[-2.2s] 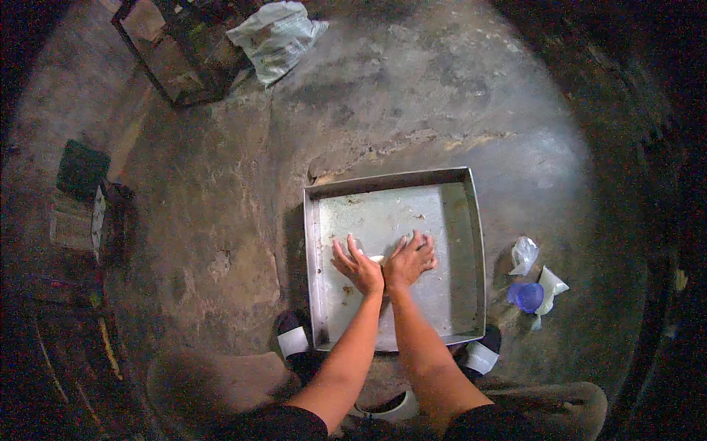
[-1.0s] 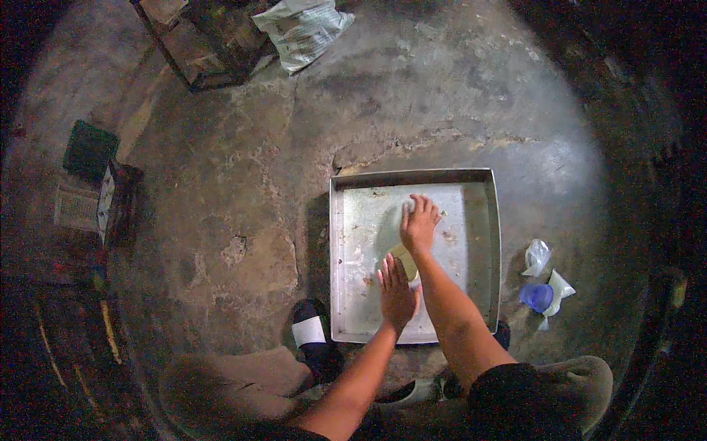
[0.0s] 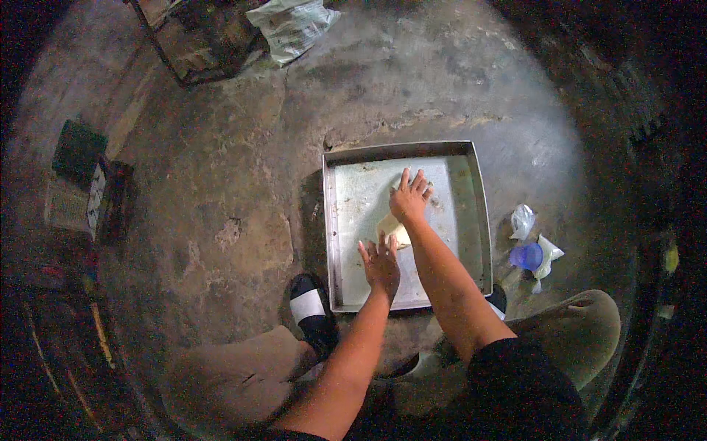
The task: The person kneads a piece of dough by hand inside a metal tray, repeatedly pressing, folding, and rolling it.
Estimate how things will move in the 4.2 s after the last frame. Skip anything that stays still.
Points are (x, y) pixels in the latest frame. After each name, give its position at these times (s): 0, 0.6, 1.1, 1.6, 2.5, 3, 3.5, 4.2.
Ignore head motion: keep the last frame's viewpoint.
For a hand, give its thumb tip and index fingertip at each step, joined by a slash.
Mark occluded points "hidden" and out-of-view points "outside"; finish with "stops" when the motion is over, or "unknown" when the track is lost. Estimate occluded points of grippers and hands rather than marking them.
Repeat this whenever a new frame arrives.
left hand: (388, 257)/(390, 236) (390, 269)/(384, 256) (388, 270)/(384, 253) (387, 217)/(387, 223) (354, 216)/(357, 226) (390, 247)/(387, 248) (390, 245)/(387, 239) (400, 199)/(401, 210)
right hand: (395, 188)/(407, 170) (386, 191)/(400, 177) (377, 199)/(396, 178) (395, 226)/(400, 232) (389, 216)/(386, 229) (393, 212)/(395, 224) (394, 227)/(399, 224) (408, 227)/(402, 236)

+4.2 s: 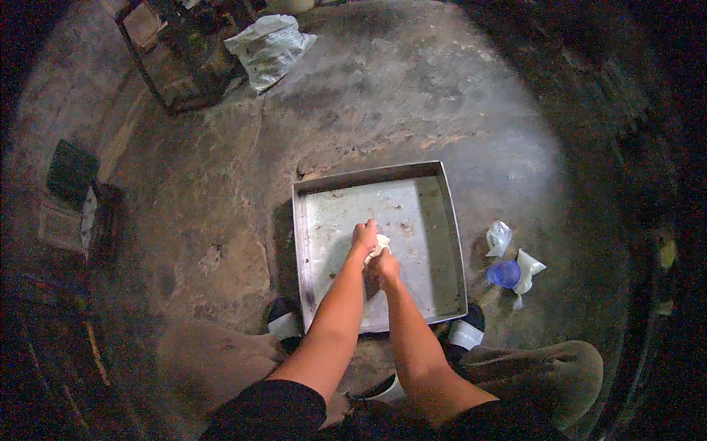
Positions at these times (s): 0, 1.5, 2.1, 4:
pale piece of dough: (377, 249) (369, 246) (371, 245) (353, 260)
left hand: (369, 220)/(370, 231) (356, 240)/(357, 243) (353, 233)/(361, 239) (364, 268)/(362, 265)
right hand: (380, 247)/(374, 256) (374, 244)/(376, 255) (375, 248)/(376, 261) (347, 232)/(354, 241)

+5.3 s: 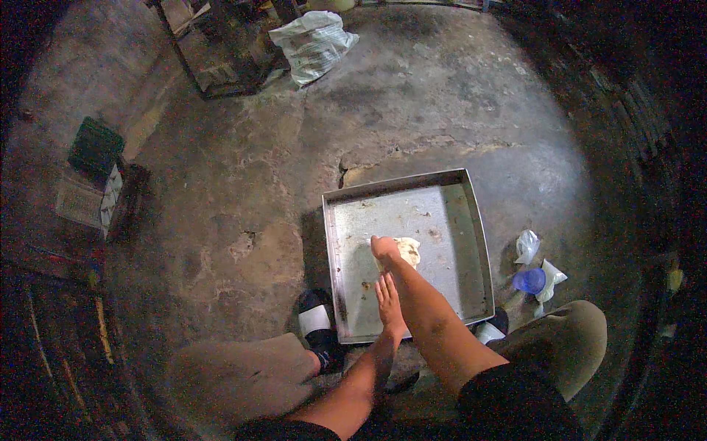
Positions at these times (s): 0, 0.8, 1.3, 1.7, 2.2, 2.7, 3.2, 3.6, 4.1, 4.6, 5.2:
pale piece of dough: (402, 252) (394, 253) (397, 249) (402, 250) (401, 248) (400, 255) (394, 256) (389, 260) (401, 255) (405, 250) (397, 255)
left hand: (403, 295)/(392, 275) (416, 273)/(398, 246) (371, 259)/(380, 246) (389, 278)/(387, 254) (383, 274)/(387, 252) (404, 276)/(396, 249) (415, 290)/(404, 260) (418, 296)/(406, 265) (411, 297)/(399, 270) (400, 297)/(399, 275) (407, 299)/(395, 274)
right hand: (370, 239)/(378, 246) (407, 232)/(408, 244) (393, 244)/(391, 249) (392, 245)/(393, 254) (407, 241)/(398, 248) (440, 245)/(442, 256) (399, 235)/(401, 244) (415, 229)/(412, 240) (384, 240)/(389, 250) (382, 236)/(385, 241) (395, 240)/(396, 248)

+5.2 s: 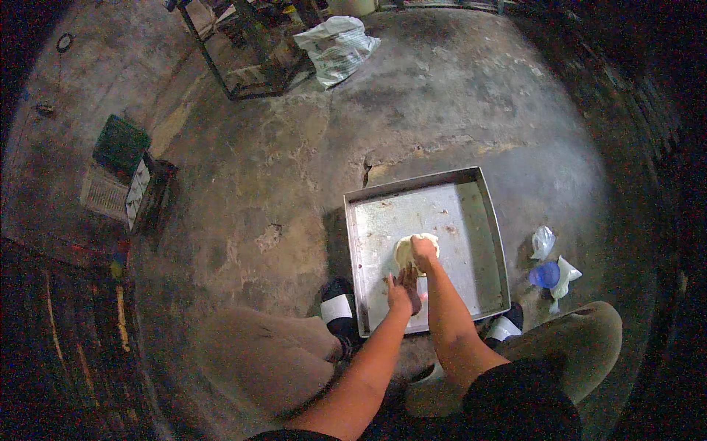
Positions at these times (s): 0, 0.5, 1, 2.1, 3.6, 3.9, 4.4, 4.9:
left hand: (424, 295)/(412, 270) (417, 291)/(405, 277) (403, 285)/(404, 273) (386, 266)/(388, 258) (424, 288)/(413, 265) (419, 286)/(408, 262) (429, 274)/(419, 250) (429, 277)/(423, 253)
right hand: (413, 237)/(414, 246) (410, 235)/(413, 246) (406, 245)/(408, 252) (412, 245)/(415, 254) (423, 232)/(425, 242) (413, 235)/(417, 249) (420, 234)/(421, 241) (436, 235)/(432, 240)

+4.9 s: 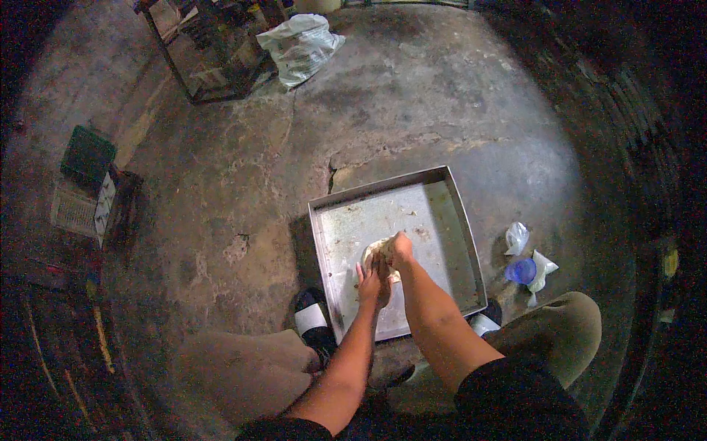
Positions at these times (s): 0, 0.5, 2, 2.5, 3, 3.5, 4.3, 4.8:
pale piece of dough: (381, 257) (385, 260) (379, 263) (400, 253) (399, 251) (395, 254) (389, 255) (401, 255)
left hand: (395, 280)/(387, 258) (373, 228)/(381, 251) (372, 257)/(370, 250) (393, 269)/(393, 261) (384, 234)/(390, 256) (374, 230)/(385, 249) (370, 240)/(377, 258) (340, 238)/(354, 250)
right hand: (399, 237)/(396, 243) (426, 241)/(431, 254) (387, 256)/(388, 247) (420, 263)/(417, 257) (404, 240)/(401, 250) (400, 245)/(395, 260) (400, 245)/(394, 255) (380, 249)/(381, 259)

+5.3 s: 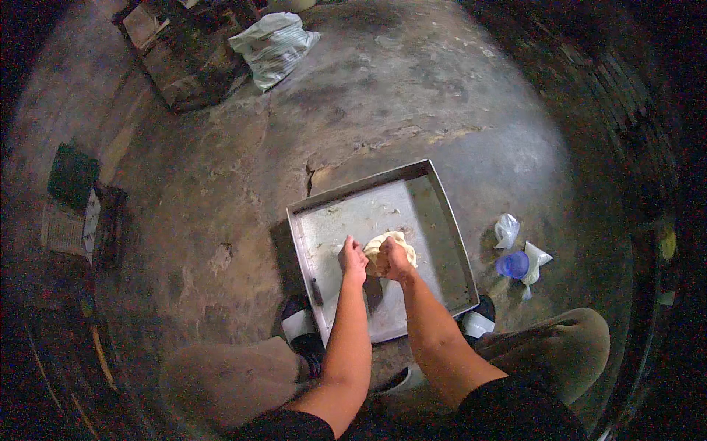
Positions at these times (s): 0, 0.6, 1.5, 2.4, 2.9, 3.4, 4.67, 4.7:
left hand: (351, 236)/(358, 247) (374, 239)/(381, 256) (382, 252)/(391, 252) (399, 229)/(393, 237) (391, 222)/(389, 235) (391, 224)/(389, 236) (378, 243)/(378, 250) (374, 245)/(375, 251)
right hand: (386, 241)/(391, 252) (397, 244)/(396, 256) (380, 246)/(387, 246) (401, 241)/(397, 251) (400, 248)/(396, 260) (394, 252)/(393, 258) (406, 237)/(404, 249) (407, 234)/(406, 244)

